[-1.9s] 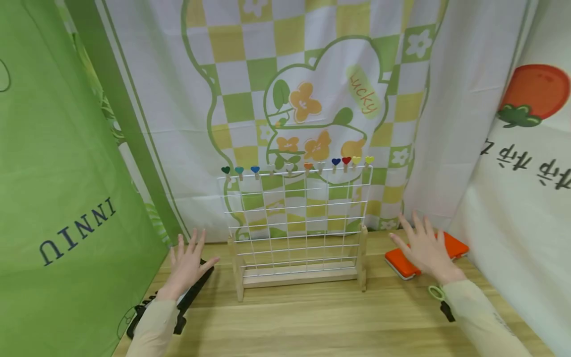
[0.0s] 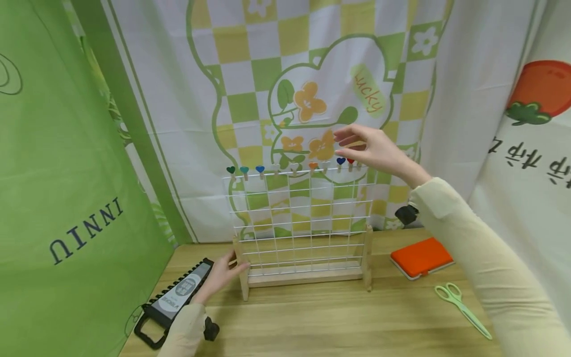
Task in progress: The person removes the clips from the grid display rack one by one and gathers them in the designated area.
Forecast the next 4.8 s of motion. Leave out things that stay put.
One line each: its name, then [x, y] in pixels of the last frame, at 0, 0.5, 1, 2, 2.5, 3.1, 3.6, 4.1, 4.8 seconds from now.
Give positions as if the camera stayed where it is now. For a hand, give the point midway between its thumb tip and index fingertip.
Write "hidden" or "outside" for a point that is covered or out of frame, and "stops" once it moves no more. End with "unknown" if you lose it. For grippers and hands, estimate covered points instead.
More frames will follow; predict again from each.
dark green heart clip: [231, 172] [231, 172] [231, 172] [231, 172] [231, 172] [232, 172] [236, 162] [256, 198] [264, 267]
right hand: [338, 145] [318, 148] [287, 150] [238, 164] [234, 170] [235, 168] [241, 159] [260, 197] [268, 263]

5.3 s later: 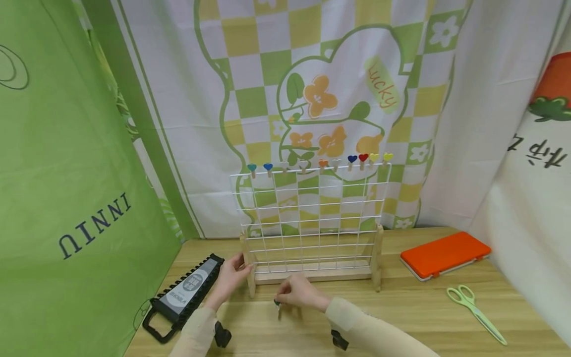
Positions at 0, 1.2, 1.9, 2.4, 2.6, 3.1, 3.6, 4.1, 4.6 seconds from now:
teal heart clip: [252, 170] [252, 170] [252, 170] [252, 170] [252, 169] [251, 169] [252, 170] [257, 160] [274, 193]
right hand: [280, 298] [282, 297] [269, 195] [257, 164] [255, 167] [256, 168] [256, 165] [262, 156] [278, 190]

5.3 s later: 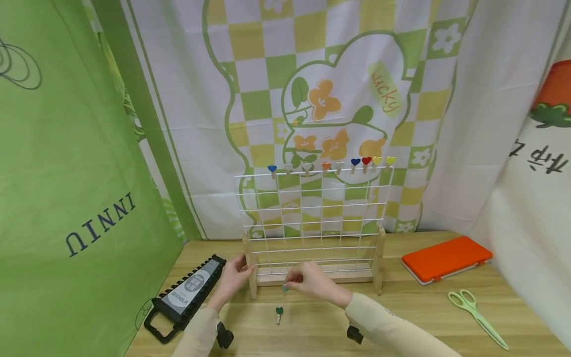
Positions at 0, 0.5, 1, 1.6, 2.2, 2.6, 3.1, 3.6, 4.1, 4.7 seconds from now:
teal heart clip: [285, 289] [289, 309] stops
blue heart clip: [272, 170] [272, 170] [272, 170] [272, 170] [272, 170] [272, 170] [272, 169] [273, 167] [279, 177] [295, 254]
right hand: [289, 284] [291, 302] [292, 304] [292, 293] [283, 189] [280, 161] [275, 168] [276, 163] [283, 175] [298, 252]

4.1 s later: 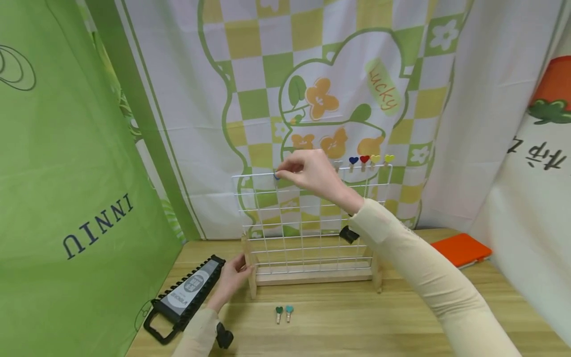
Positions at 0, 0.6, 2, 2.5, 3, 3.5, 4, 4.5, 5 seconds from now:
blue heart clip: [277, 177] [294, 254] [297, 311] stops
white heart clip: [286, 167] [286, 167] [286, 167] [286, 167] [286, 167] [286, 167] [286, 167] [287, 166] [291, 189]
right hand: [281, 175] [297, 251] [300, 305] [302, 299] [296, 216] [291, 162] [287, 165] [289, 161] [293, 188]

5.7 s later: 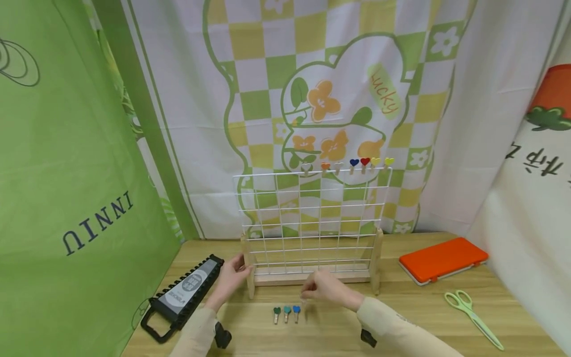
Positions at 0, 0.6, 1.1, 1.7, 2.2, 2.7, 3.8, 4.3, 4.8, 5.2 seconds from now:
white heart clip: [303, 299] [306, 312] stops
white heart clip: [306, 168] [306, 168] [306, 168] [306, 168] [306, 168] [305, 167] [313, 178] [315, 203] [319, 279] [318, 309]
right hand: [305, 293] [308, 304] [309, 303] [309, 217] [311, 164] [309, 166] [317, 175] [320, 201] [322, 276] [320, 303]

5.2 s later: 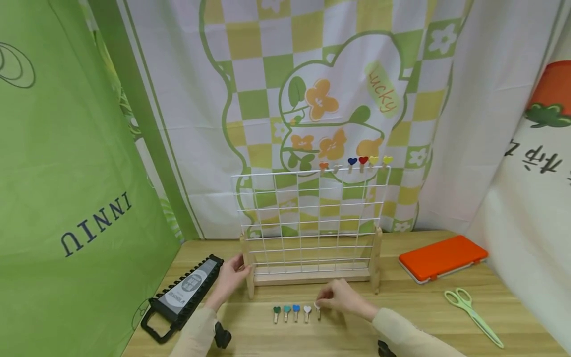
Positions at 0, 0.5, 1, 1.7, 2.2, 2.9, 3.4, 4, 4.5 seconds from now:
orange heart clip: [323, 167] [323, 167] [323, 167] [323, 167] [323, 166] [322, 165] [323, 155] [332, 214] [327, 286]
right hand: [320, 302] [319, 305] [319, 299] [329, 172] [325, 164] [325, 164] [328, 154] [334, 214] [331, 282]

